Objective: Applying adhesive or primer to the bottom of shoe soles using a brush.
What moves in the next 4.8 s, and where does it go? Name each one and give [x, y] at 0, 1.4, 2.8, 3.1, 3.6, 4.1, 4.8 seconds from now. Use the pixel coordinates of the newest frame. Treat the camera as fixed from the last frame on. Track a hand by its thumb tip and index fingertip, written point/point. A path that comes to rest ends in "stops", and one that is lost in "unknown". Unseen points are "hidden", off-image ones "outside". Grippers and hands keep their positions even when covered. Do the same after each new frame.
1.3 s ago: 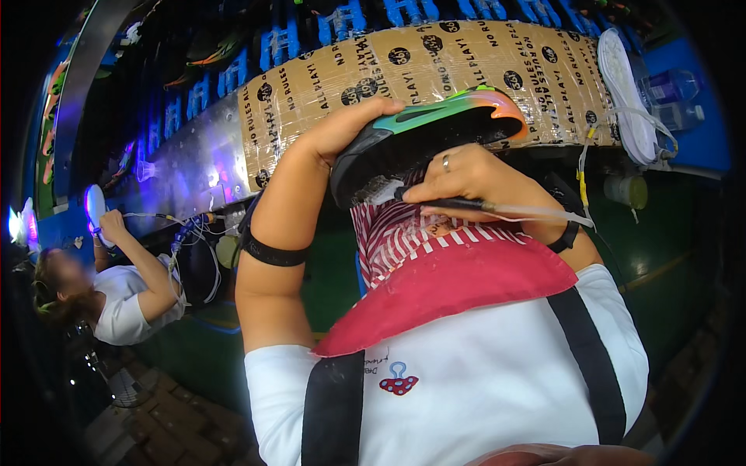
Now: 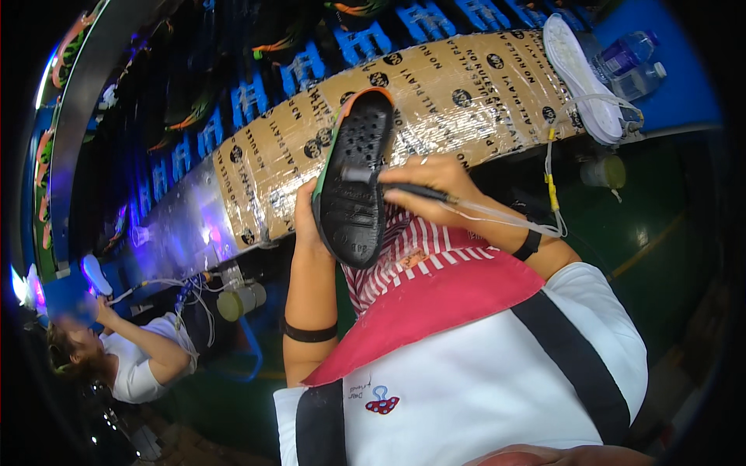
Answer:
black glue brush with feed tube: [402, 185] [483, 91] [468, 87] [477, 87] [490, 90] [482, 88] [492, 87]
right hand: [394, 202]/[388, 183] [468, 84]/[465, 80] [455, 82]/[453, 77] [461, 83]/[459, 79] [481, 85]/[477, 79] stops

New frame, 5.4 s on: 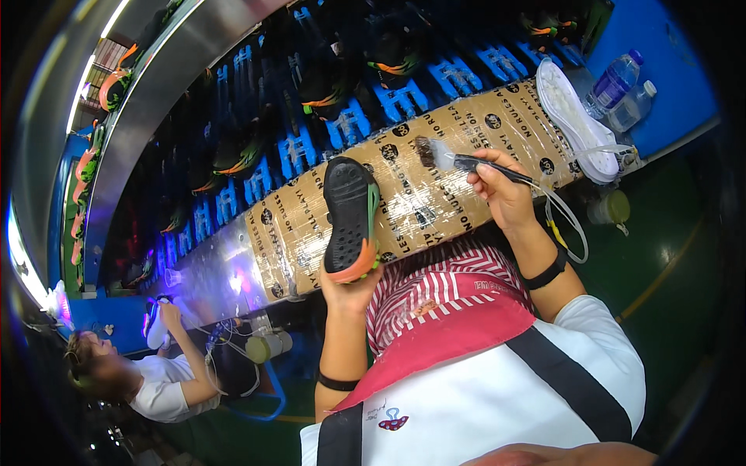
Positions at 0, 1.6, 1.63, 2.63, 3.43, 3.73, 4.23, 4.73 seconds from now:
black glue brush with feed tube: [480, 164] [403, 289] [402, 281] [405, 298] [403, 290] [411, 289] [406, 290] [420, 282]
black sole with green-orange trim: [351, 219] [359, 230] [358, 231] [308, 233] [362, 213] [385, 217] [403, 230] [359, 212]
left hand: [329, 251]/[351, 235] [356, 262]/[387, 245] [353, 262]/[384, 244] [307, 263]/[340, 222] [324, 250]/[349, 225] [344, 239]/[363, 224] [368, 236]/[384, 229] [332, 222]/[352, 218]
right hand: [480, 168]/[473, 156] [399, 283]/[390, 274] [400, 279]/[392, 269] [403, 309]/[389, 298] [402, 301]/[388, 291] [406, 303]/[393, 294] [405, 298]/[393, 292] [418, 292]/[405, 283]

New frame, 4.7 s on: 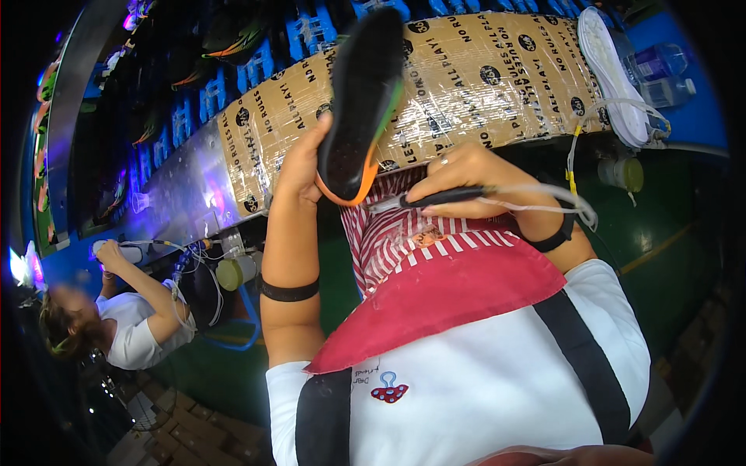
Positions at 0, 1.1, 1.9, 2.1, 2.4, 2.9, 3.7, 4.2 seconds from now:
black glue brush with feed tube: [436, 198] [429, 92] [397, 144] [392, 138] [403, 151] [400, 207] [414, 200] [420, 216]
black sole with green-orange trim: [361, 107] [378, 137] [362, 142] [364, 140] [335, 132] [293, 127] [340, 95] [401, 117]
left hand: [326, 115]/[351, 114] [344, 163]/[392, 134] [337, 165]/[375, 133] [328, 173]/[369, 138] [305, 177]/[353, 132] [273, 171]/[315, 107] [264, 137]/[307, 95] [330, 105]/[362, 103]
right hand: [431, 211]/[417, 197] [410, 97]/[415, 77] [385, 153]/[381, 128] [385, 152]/[381, 129] [385, 171]/[377, 147] [394, 223]/[376, 203] [407, 219]/[390, 203] [418, 236]/[399, 221]

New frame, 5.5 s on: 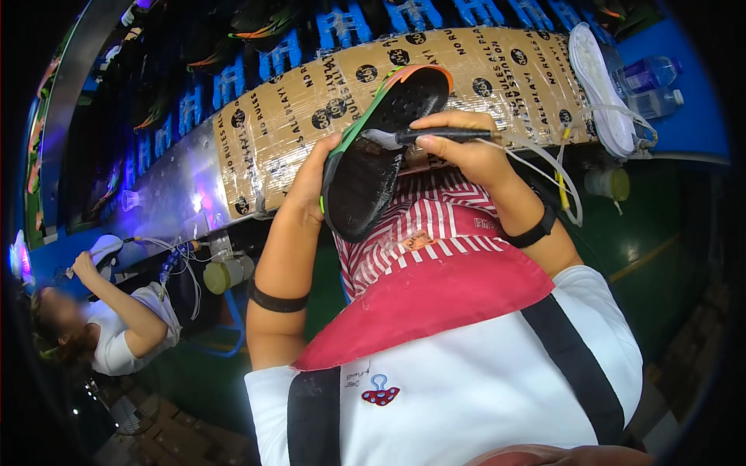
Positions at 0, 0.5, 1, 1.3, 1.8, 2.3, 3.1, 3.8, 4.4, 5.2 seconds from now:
black glue brush with feed tube: [429, 135] [450, 112] [499, 72] [513, 70] [510, 70] [497, 71] [516, 77] [516, 88] [421, 125] [421, 151]
black sole with green-orange trim: [375, 151] [382, 134] [340, 108] [371, 12] hidden hidden hidden hidden hidden hidden
black sole with green-orange trim: hidden hidden hidden hidden hidden hidden [331, 96] [353, 100] [391, 133] [358, 121]
left hand: [338, 133]/[367, 137] [336, 133]/[372, 124] [288, 145]/[335, 117] [279, 72]/[347, 30] unknown
right hand: [420, 146]/[412, 131] [432, 119]/[433, 103] [493, 75]/[492, 65] [506, 63]/[503, 59] [503, 65]/[500, 60] [491, 66]/[490, 62] [508, 72]/[507, 67] [516, 89]/[509, 80] [416, 137]/[419, 116] [417, 167]/[417, 143]

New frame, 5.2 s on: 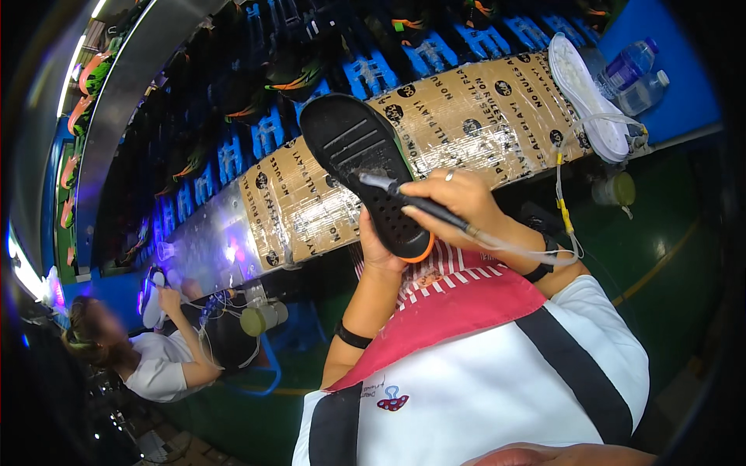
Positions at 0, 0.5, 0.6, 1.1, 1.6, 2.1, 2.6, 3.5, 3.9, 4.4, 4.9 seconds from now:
black glue brush with feed tube: [416, 202] [407, 242] [417, 246] [413, 233] [408, 224] [415, 252] [417, 247] [421, 248] [442, 199] [449, 177] [414, 155]
black sole with green-orange trim: [368, 175] [337, 168] [328, 174] [320, 176] [312, 178] [293, 177] [332, 159] [408, 176] [313, 161] [359, 197] [382, 199]
left hand: [359, 205]/[389, 186] [337, 202]/[374, 172] [329, 204]/[367, 172] [327, 209]/[363, 176] [320, 216]/[356, 175] [298, 221]/[340, 176] [312, 205]/[347, 175] [368, 183]/[386, 183] [308, 190]/[334, 167] [330, 221]/[371, 193] [356, 224]/[397, 195]
right hand: [415, 216]/[411, 195] [404, 251]/[398, 235] [409, 256]/[401, 240] [407, 241]/[402, 224] [401, 241]/[392, 221] [410, 265]/[395, 251] [413, 260]/[397, 247] [422, 261]/[407, 250] [440, 214]/[429, 193] [445, 185]/[437, 169] [402, 162]/[407, 147]

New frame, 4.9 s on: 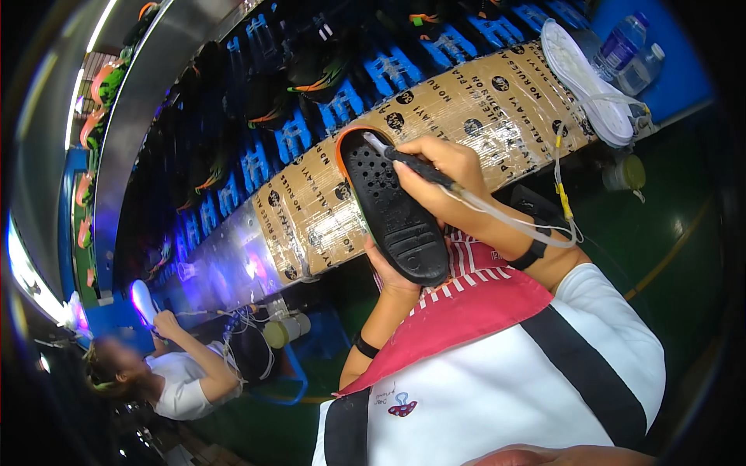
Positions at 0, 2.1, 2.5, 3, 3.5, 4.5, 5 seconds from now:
black glue brush with feed tube: [411, 164] [395, 256] [414, 267] [415, 257] [415, 266] [424, 251] [457, 167]
black sole with green-orange trim: [390, 207] [314, 208] [303, 203] [360, 176] [394, 194] [396, 213] [401, 197]
left hand: [366, 234]/[404, 202] [307, 247]/[331, 195] [282, 251]/[322, 188] [305, 212]/[337, 181] [345, 192]/[369, 189] [363, 193]/[382, 200] [362, 199]/[393, 189]
right hand: [400, 172]/[404, 157] [397, 272]/[381, 258] [413, 282]/[397, 270] [416, 274]/[400, 261] [419, 280]/[404, 270] [425, 265]/[411, 256] [446, 178]/[441, 166]

